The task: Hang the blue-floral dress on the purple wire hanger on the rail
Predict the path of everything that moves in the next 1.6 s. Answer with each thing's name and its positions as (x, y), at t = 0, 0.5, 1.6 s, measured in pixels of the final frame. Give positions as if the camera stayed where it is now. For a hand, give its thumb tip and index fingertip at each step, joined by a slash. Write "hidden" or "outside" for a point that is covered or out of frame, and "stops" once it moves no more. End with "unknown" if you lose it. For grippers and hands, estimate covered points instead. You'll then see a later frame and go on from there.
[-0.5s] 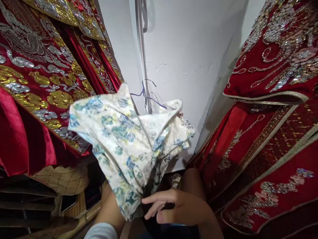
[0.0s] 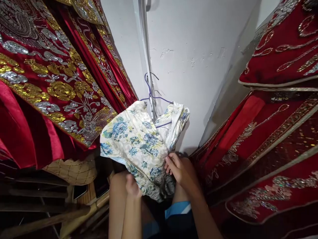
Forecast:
blue-floral dress: (144, 147) (145, 142) (158, 146)
left hand: (144, 163)/(145, 155) (139, 163)/(128, 159) (153, 137)/(154, 133)
right hand: (166, 157)/(166, 161) (165, 163)/(168, 172) (156, 113)/(155, 117)

